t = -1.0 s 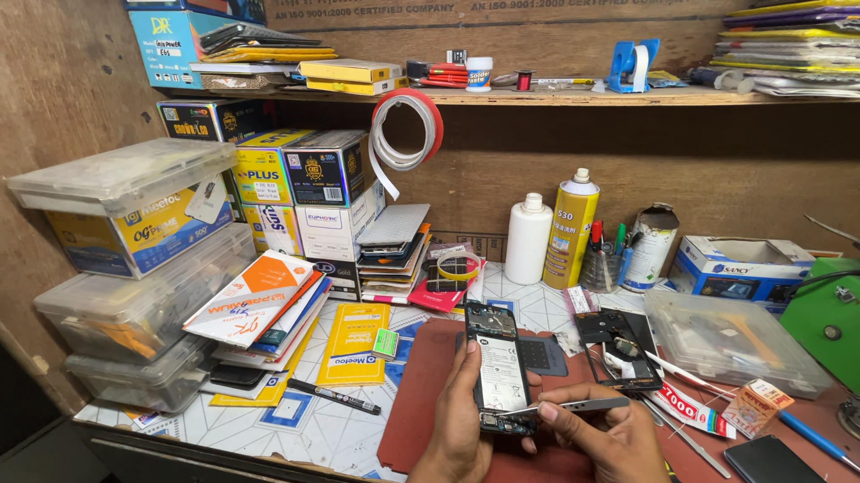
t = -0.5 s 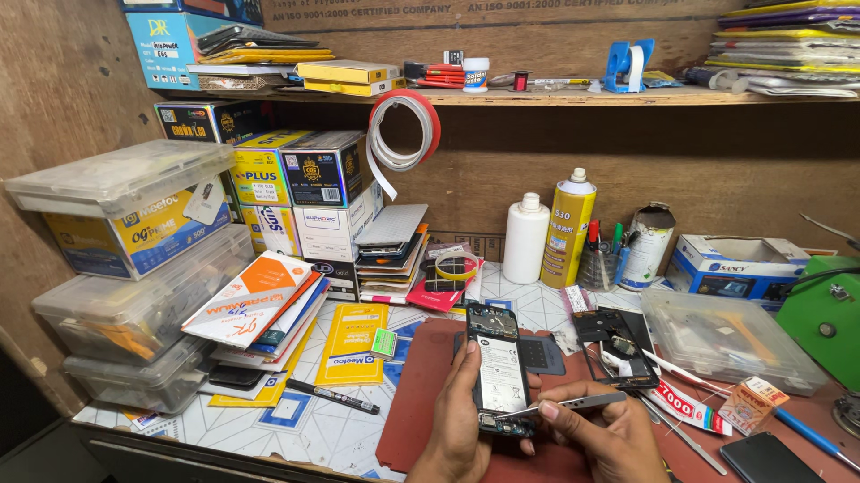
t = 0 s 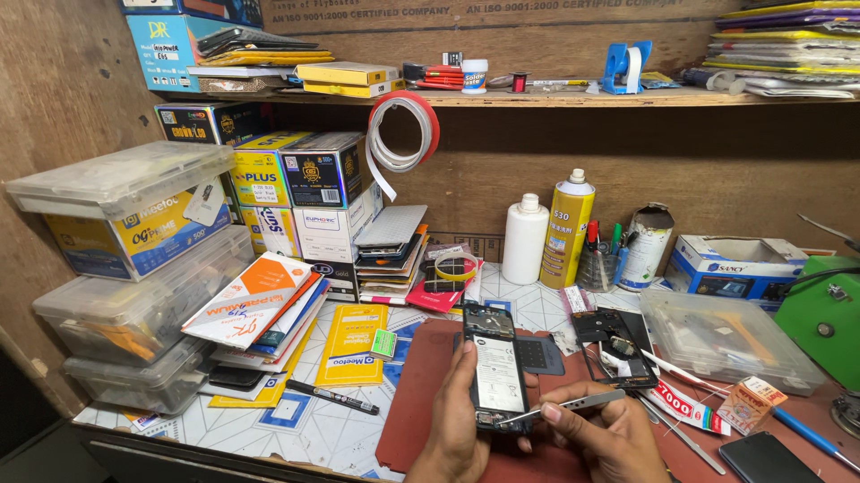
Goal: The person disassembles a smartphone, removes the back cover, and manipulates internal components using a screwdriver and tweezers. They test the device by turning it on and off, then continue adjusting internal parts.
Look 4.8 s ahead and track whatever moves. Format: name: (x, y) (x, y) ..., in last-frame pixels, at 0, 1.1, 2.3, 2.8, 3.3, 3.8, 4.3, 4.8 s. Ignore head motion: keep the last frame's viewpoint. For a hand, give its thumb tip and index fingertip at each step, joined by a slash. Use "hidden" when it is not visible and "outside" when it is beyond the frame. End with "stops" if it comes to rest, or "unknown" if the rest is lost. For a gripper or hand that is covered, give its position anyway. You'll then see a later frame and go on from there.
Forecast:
opened smartphone with exposed battery: (494, 368) (496, 369) (475, 381) (474, 391) (474, 393) (475, 394) (476, 394) (472, 384)
metal tweezers: (566, 407) (568, 396) (605, 386) (587, 386) (577, 392) (575, 413) (570, 416) hidden
left hand: (466, 344)/(501, 337) (468, 345)/(502, 337) (469, 365)/(476, 371) (461, 371)/(444, 386) (455, 375)/(434, 383) (456, 379)/(443, 372) (459, 371)/(448, 353) (463, 362)/(450, 345)
right hand: (555, 413)/(548, 402) (559, 396)/(547, 392) (587, 376)/(588, 376) (569, 381)/(573, 378) (578, 377)/(586, 365) (576, 404)/(599, 375) (566, 404)/(578, 380) (553, 391)/(569, 371)

